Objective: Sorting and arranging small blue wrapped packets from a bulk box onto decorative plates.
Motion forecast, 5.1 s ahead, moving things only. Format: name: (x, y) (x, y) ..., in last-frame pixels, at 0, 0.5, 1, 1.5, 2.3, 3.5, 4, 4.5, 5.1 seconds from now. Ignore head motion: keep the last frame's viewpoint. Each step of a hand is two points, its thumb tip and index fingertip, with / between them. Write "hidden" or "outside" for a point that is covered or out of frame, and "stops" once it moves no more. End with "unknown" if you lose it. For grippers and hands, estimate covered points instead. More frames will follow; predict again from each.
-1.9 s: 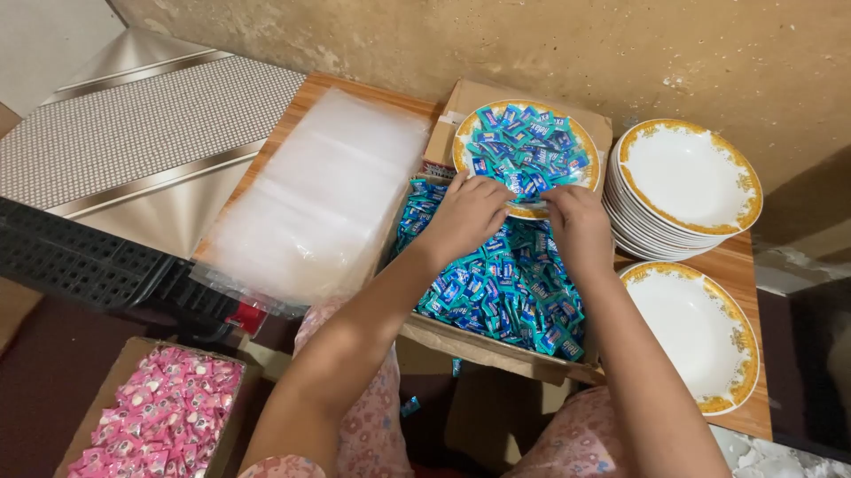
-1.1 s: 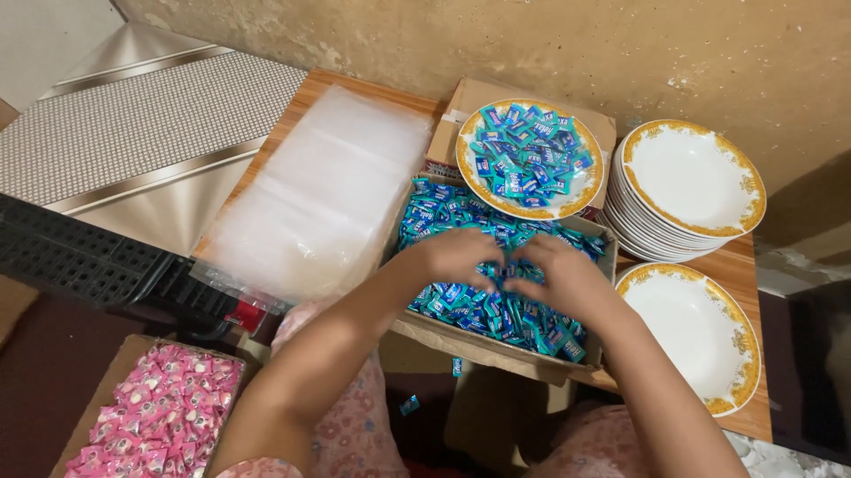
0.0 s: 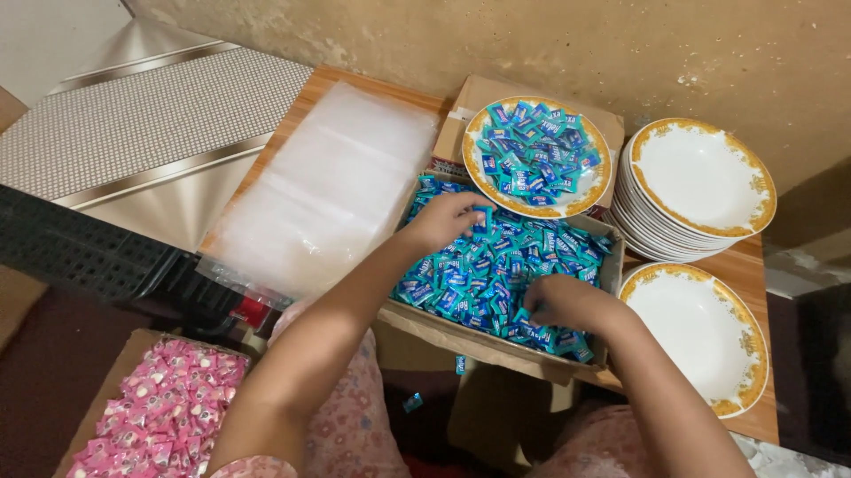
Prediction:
blue wrapped packet: (483, 216) (497, 177) (504, 183) hidden hidden hidden hidden hidden hidden
blue wrapped packet: (524, 313) (516, 282) (542, 211) (543, 201) hidden hidden hidden hidden hidden
blue wrapped packet: hidden hidden hidden hidden hidden (477, 239) (483, 191) (488, 177) hidden
blue wrapped packet: hidden hidden hidden hidden hidden (516, 266) (560, 199) (558, 194) (542, 202)
left hand: (481, 216)/(490, 204) (483, 177)/(499, 166) (510, 206)/(508, 193) (512, 195)/(514, 187) (471, 271)/(476, 255) (472, 248)/(482, 233) (485, 201)/(486, 184) (481, 184)/(495, 166) (493, 190)/(508, 180)
right hand: (534, 321)/(530, 315) (528, 289)/(523, 286) (554, 221)/(540, 203) (562, 208)/(552, 205) (514, 274)/(508, 254) (523, 274)/(516, 262) (553, 209)/(555, 192) (566, 204)/(564, 188) (537, 217)/(544, 199)

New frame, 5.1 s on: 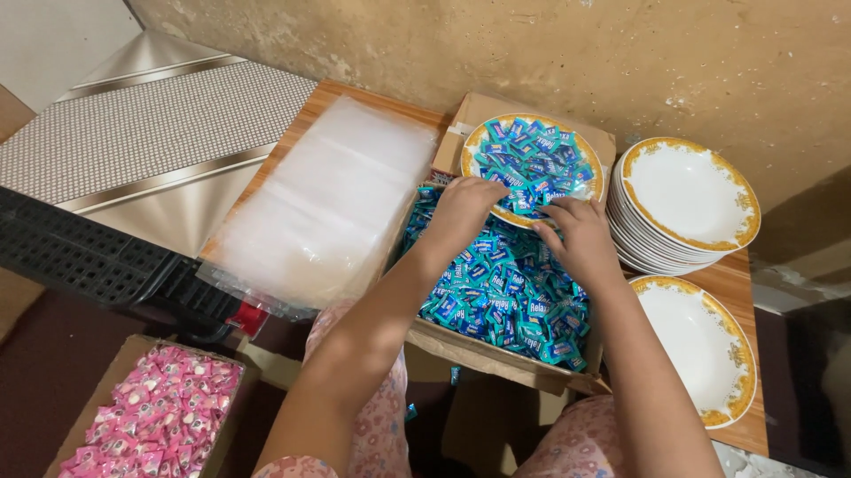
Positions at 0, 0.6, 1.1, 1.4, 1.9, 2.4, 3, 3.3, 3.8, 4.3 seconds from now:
blue wrapped packet: hidden hidden hidden hidden (479, 277) (476, 272) (499, 248) (510, 203) stops
blue wrapped packet: hidden hidden hidden hidden hidden (537, 286) (532, 258) (561, 214) (550, 209) (542, 213)
left hand: (493, 199)/(508, 190) (523, 224)/(515, 194) (488, 304)/(499, 273) (467, 316)/(489, 278) (475, 284)/(483, 281) (472, 279)/(478, 274) (494, 252)/(498, 248) (500, 216)/(501, 208) (505, 202)/(509, 196) (498, 203)/(503, 200)
right hand: (536, 226)/(542, 210) (524, 233)/(531, 206) (519, 321)/(517, 276) (539, 331)/(525, 291) (536, 311)/(518, 288) (549, 294)/(532, 277) (538, 268)/(525, 250) (573, 220)/(575, 206) (570, 216)/(557, 210) (557, 224)/(544, 211)

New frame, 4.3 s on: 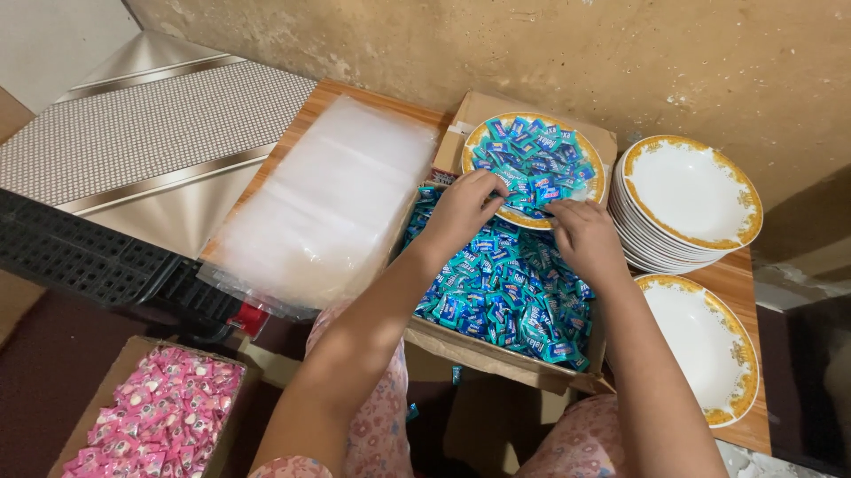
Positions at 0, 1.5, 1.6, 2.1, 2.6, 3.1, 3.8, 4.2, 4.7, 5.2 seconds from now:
blue wrapped packet: hidden hidden hidden hidden hidden (482, 291) (507, 221) (505, 195) (515, 198) hidden
blue wrapped packet: hidden hidden hidden hidden (519, 281) (526, 270) (572, 200) (547, 207) (541, 207) hidden
left hand: (498, 200)/(503, 197) (530, 234)/(527, 211) (524, 232)/(522, 221) (463, 314)/(482, 283) (468, 302)/(480, 284) (479, 307)/(482, 300) (508, 235)/(514, 216) (498, 195)/(502, 174) (496, 198)/(516, 190) (522, 227)/(521, 205)
right hand: (557, 221)/(544, 208) (535, 232)/(534, 211) (536, 237)/(534, 224) (506, 328)/(495, 292) (522, 292)/(514, 280) (527, 277)/(521, 273) (578, 209)/(575, 193) (555, 212)/(546, 205) (543, 219)/(541, 209) (525, 234)/(528, 209)

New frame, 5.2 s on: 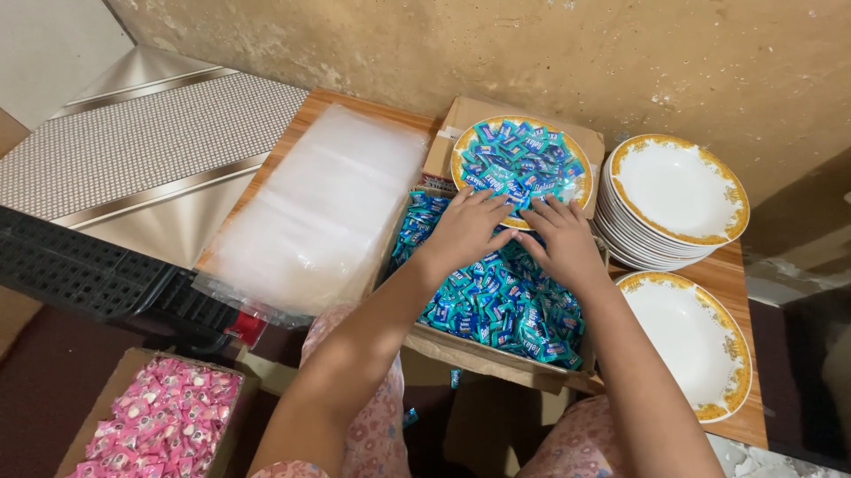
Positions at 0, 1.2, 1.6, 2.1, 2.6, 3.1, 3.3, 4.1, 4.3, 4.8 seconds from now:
blue wrapped packet: hidden hidden hidden (463, 235) (461, 196) (495, 198) (492, 195) hidden hidden hidden
blue wrapped packet: hidden hidden hidden (546, 299) (559, 230) (564, 204) (555, 205) hidden hidden hidden
left hand: (515, 230)/(513, 207) (462, 304)/(475, 288) (472, 265)/(490, 263) (467, 243)/(476, 227) (461, 206)/(473, 188) (481, 201)/(500, 188) (479, 196)/(497, 184) (508, 224)/(503, 193) (517, 233)/(511, 192) (520, 236)/(509, 195)
right hand: (519, 236)/(521, 212) (542, 303)/(531, 299) (547, 287)/(541, 287) (558, 304)/(548, 303) (570, 224)/(574, 215) (579, 205)/(578, 193) (566, 207)/(563, 202) (521, 231)/(528, 208) (515, 234)/(521, 205) (514, 242)/(527, 202)

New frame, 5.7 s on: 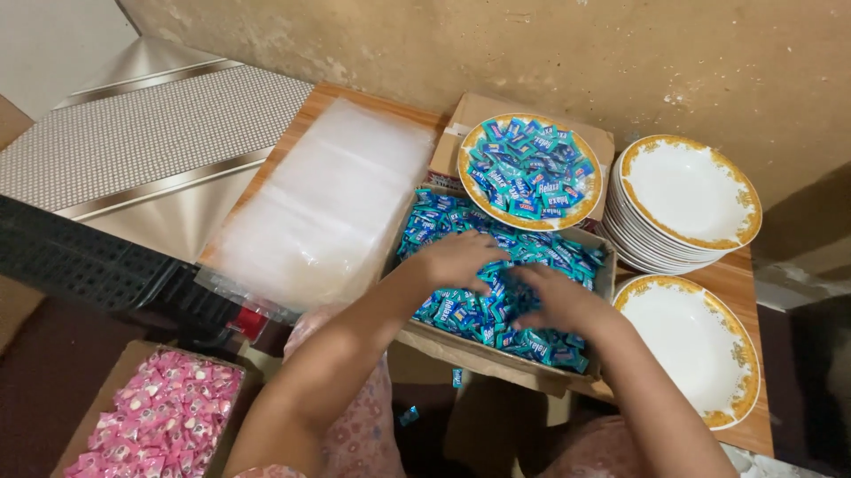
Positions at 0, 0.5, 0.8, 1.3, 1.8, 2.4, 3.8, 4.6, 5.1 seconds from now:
blue wrapped packet: hidden hidden (477, 265) (479, 227) (490, 196) (499, 194) hidden hidden hidden
blue wrapped packet: hidden hidden (531, 276) (559, 211) (546, 205) (546, 207) hidden hidden hidden
blue wrapped packet: hidden hidden hidden hidden hidden hidden hidden (556, 259) (551, 238)
left hand: (489, 293)/(506, 258) (474, 286)/(482, 273) (474, 273)/(476, 268) (476, 235)/(481, 226) (485, 203)/(487, 191) (492, 193)/(499, 183) (471, 273)/(471, 231) (460, 245)/(466, 235) (482, 232)/(485, 214)
right hand: (519, 328)/(511, 273) (540, 301)/(525, 289) (543, 287)/(533, 276) (569, 220)/(564, 194) (548, 214)/(543, 199) (538, 220)/(546, 201) (524, 291)/(531, 253) (557, 262)/(549, 253) (563, 221)/(564, 210)

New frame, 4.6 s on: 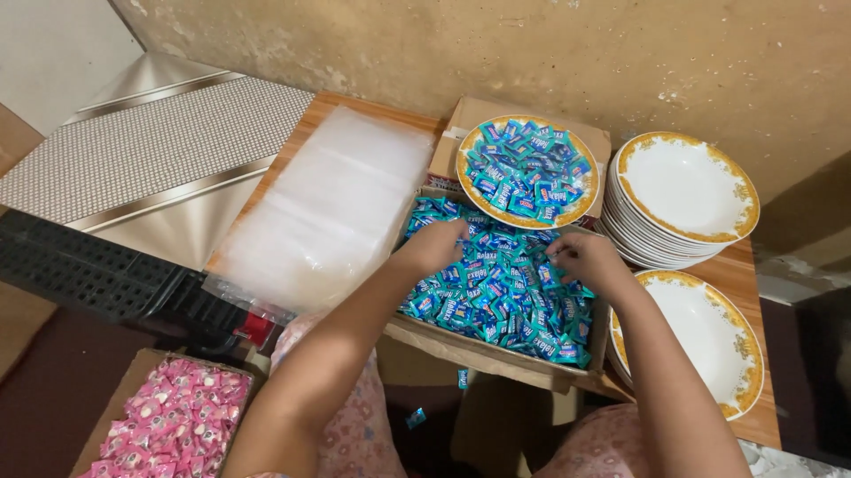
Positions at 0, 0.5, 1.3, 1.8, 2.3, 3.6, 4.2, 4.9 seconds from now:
gold-rimmed plate of blue packets: (528, 171) (528, 171) (528, 171) (528, 171) (532, 175) (553, 163) (565, 153) (548, 148)
clear plastic bag: hidden hidden hidden hidden (532, 186) (545, 187) (557, 217) (541, 214)
blue wrapped packet: (471, 231) (480, 223) (520, 204) hidden hidden hidden hidden hidden
blue wrapped packet: (555, 259) (549, 238) (544, 212) hidden hidden hidden hidden hidden
left hand: (459, 247)/(465, 237) (480, 233)/(483, 216) (508, 204)/(528, 193) (532, 236)/(526, 207) (466, 182)/(459, 152) (500, 206)/(496, 203) (478, 247)/(478, 248) (443, 210)/(445, 199)
right hand: (555, 262)/(548, 253) (560, 221)/(561, 210) (557, 217)/(549, 209) (536, 234)/(540, 208) (574, 208)/(598, 202) (583, 196)/(599, 192) (579, 190)/(610, 180) (489, 273)/(483, 246)

